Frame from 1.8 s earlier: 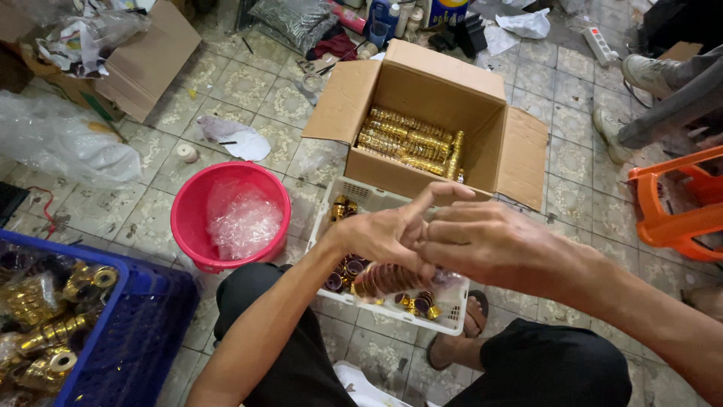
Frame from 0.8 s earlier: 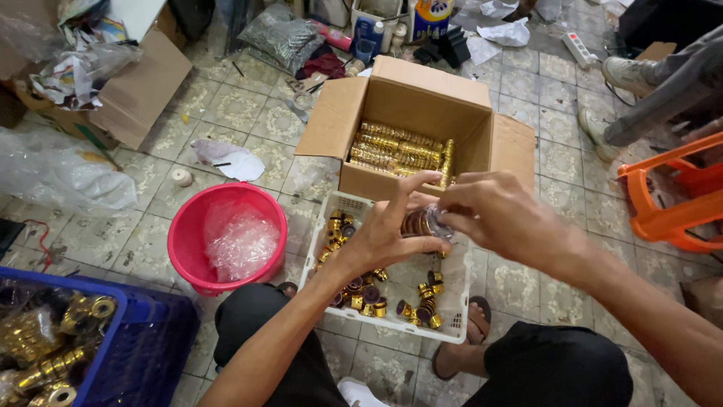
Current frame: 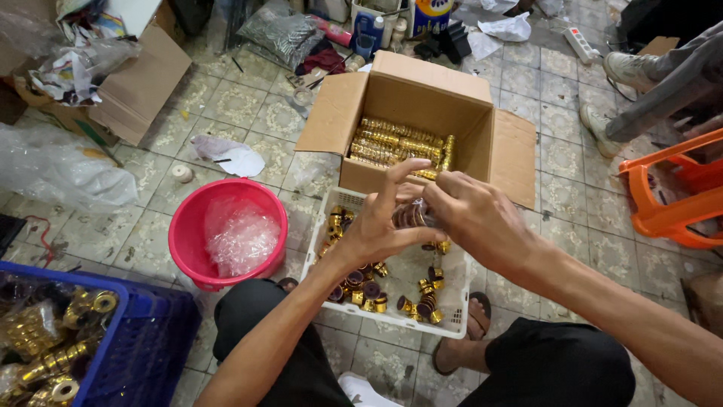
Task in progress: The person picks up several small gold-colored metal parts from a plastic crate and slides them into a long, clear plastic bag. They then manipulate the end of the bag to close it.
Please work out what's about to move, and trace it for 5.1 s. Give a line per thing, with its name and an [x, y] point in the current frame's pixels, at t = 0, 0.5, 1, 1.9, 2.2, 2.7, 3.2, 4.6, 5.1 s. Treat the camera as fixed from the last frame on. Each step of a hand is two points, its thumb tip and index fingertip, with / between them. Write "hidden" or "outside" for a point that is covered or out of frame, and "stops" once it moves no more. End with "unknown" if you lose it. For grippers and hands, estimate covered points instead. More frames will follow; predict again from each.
clear plastic bag filled with stacked gold parts: [416, 215] [413, 216] [410, 209] [424, 216] [415, 246] [420, 257] [425, 248] [428, 244] [423, 240]
left hand: [444, 240]/[426, 163] [447, 248]/[424, 161] [438, 234]/[417, 161] [445, 233]/[422, 220] [446, 231]/[423, 226] [438, 207]/[423, 221] [440, 205]/[422, 218] [453, 198]/[436, 203] [441, 206]/[424, 165]
right hand: [432, 206]/[433, 203] [430, 220]/[419, 228] [455, 228]/[434, 223] [442, 235]/[439, 219] [436, 231]/[430, 232] [435, 217]/[429, 220] [442, 215]/[438, 207] [440, 206]/[432, 188] [438, 208]/[428, 200]

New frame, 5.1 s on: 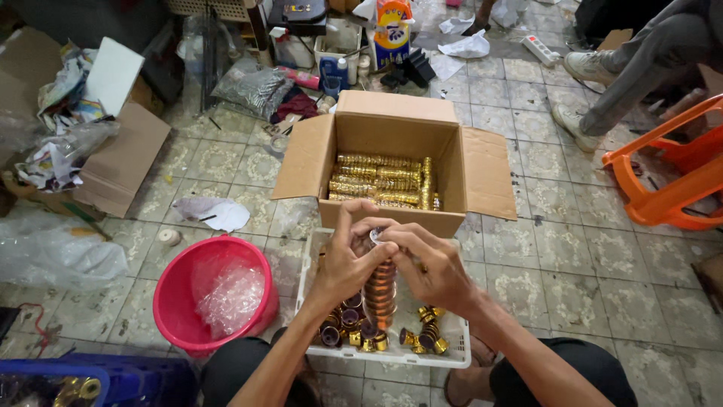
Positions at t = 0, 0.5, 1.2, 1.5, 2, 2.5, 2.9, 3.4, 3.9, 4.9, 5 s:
clear plastic bag filled with stacked gold parts: [380, 283] [382, 285] [382, 279] [380, 278] [363, 225] [377, 215] [391, 207] [432, 149] [392, 150] [354, 211] [356, 213]
left hand: [393, 244]/[372, 206] [392, 248]/[376, 209] [398, 255]/[378, 207] [389, 227]/[377, 204] [305, 192]/[324, 176] [318, 194]/[334, 178] [348, 207]/[345, 184] [277, 190]/[295, 171] [248, 190]/[256, 186] [355, 222]/[342, 211] [356, 223]/[339, 205]
right hand: [388, 249]/[378, 241] [391, 250]/[376, 245] [394, 252]/[383, 249] [397, 248]/[382, 232] [376, 263]/[383, 215] [400, 247]/[406, 201] [415, 232]/[424, 188] [449, 178]/[462, 142] [412, 165]/[416, 142] [385, 225]/[366, 218] [382, 225]/[363, 216]

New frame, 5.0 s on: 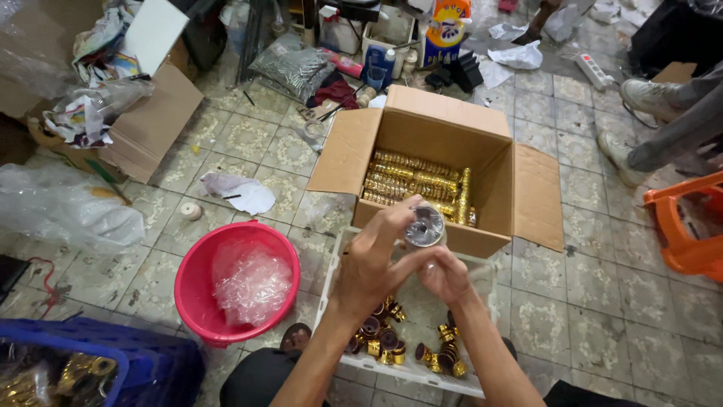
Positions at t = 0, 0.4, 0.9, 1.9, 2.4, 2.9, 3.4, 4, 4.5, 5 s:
clear plastic bag filled with stacked gold parts: [425, 230] [430, 242] [437, 265] [439, 281] [432, 292] [441, 296] [447, 303] [435, 287] [432, 277] [390, 257]
left hand: [443, 249]/[426, 225] [444, 260]/[423, 254] [469, 295]/[451, 251] [456, 290]/[460, 260] [443, 301]/[448, 268] [469, 313]/[458, 274] [471, 324]/[465, 297] [442, 294]/[449, 269] [456, 291]/[451, 263] [399, 205]/[389, 198]
right hand: [440, 243]/[418, 229] [446, 251]/[422, 225] [455, 257]/[451, 235] [439, 307]/[439, 277] [426, 314]/[419, 297] [460, 316]/[453, 295] [452, 330]/[450, 322] [422, 305]/[420, 287] [430, 291]/[424, 283] [409, 288]/[411, 231]

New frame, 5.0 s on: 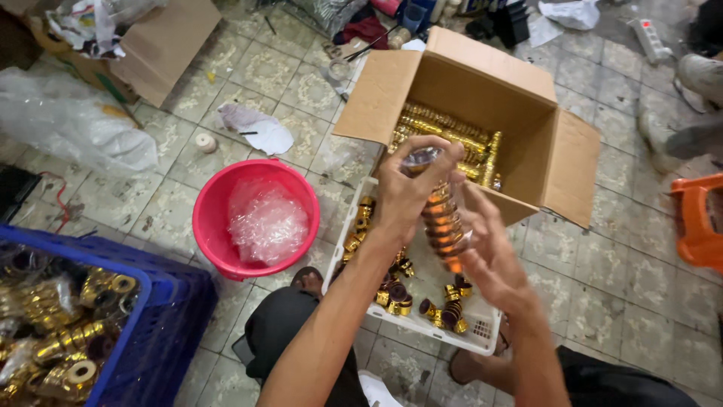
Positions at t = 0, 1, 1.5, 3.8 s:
clear plastic bag filled with stacked gold parts: [438, 211] [448, 131] [460, 136] [469, 140]
left hand: [467, 154]/[452, 146] [361, 152]/[375, 150] [342, 176]/[358, 173] [279, 102]/[299, 119]
right hand: [461, 246]/[465, 186] [448, 131]/[444, 134] [431, 133]/[425, 128] [289, 172]/[292, 183]

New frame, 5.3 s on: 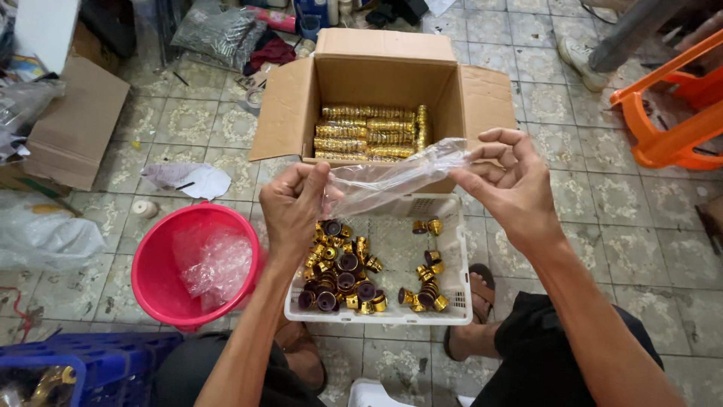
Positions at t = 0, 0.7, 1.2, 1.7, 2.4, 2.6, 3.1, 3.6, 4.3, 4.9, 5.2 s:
long clear plastic bag: [393, 181] [391, 189] [385, 184] [384, 184] [397, 175] [389, 181] [394, 182] [384, 192] [397, 222] [352, 207] [352, 197]
left hand: [327, 160]/[332, 176] [314, 163]/[314, 169] [314, 155]/[304, 172] [309, 165]/[306, 181] [317, 170]/[324, 178] [313, 167]/[319, 171] [313, 167]/[328, 169] [296, 162]/[306, 173] [412, 232]/[408, 202] [370, 203]/[361, 168] [369, 199]/[361, 164]
right hand: [459, 171]/[485, 135] [462, 186]/[462, 133] [462, 166]/[465, 132] [473, 172]/[479, 129] [478, 171]/[505, 118] [453, 196]/[488, 125] [465, 178]/[489, 125] [468, 185]/[486, 128] [399, 204]/[397, 165] [403, 237]/[401, 238] [410, 227]/[411, 229]

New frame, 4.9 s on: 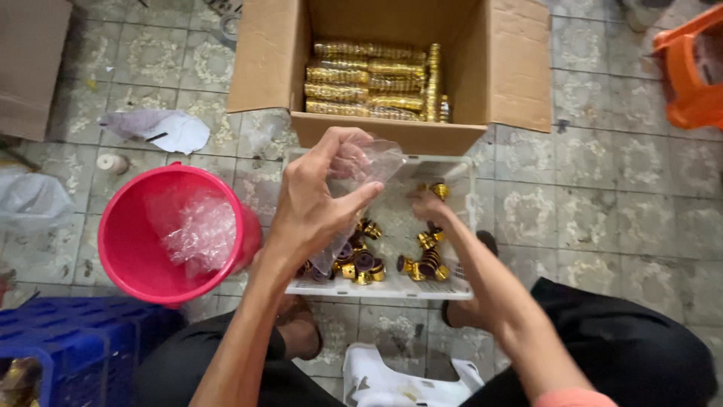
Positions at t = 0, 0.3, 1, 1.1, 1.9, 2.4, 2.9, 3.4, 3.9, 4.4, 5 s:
long clear plastic bag: [356, 192] [357, 181] [368, 199] [378, 204] [394, 270] [391, 282] [376, 260] [376, 256] [379, 262] [387, 241] [396, 246]
small gold metal cap: [421, 190] [424, 187] [441, 166] [443, 172] [400, 219] [409, 236] [415, 236] [394, 250] [388, 258] [392, 241] [396, 250]
left hand: [379, 188]/[369, 141] [379, 184]/[370, 137] [400, 202]/[396, 144] [405, 216]/[410, 156] [437, 246]/[432, 193] [435, 239]/[430, 166] [432, 239]/[431, 215] [439, 233]/[432, 188] [429, 249]/[425, 226] [425, 242]/[419, 183] [418, 231]/[413, 213]
right hand: [407, 202]/[404, 202] [413, 188]/[415, 190] [464, 177]/[455, 143] [457, 193]/[455, 156] [418, 222]/[403, 223] [420, 260]/[413, 240] [434, 243]/[424, 236] [410, 264]/[395, 237] [415, 259]/[404, 252] [420, 231]/[411, 217] [431, 228]/[433, 209]

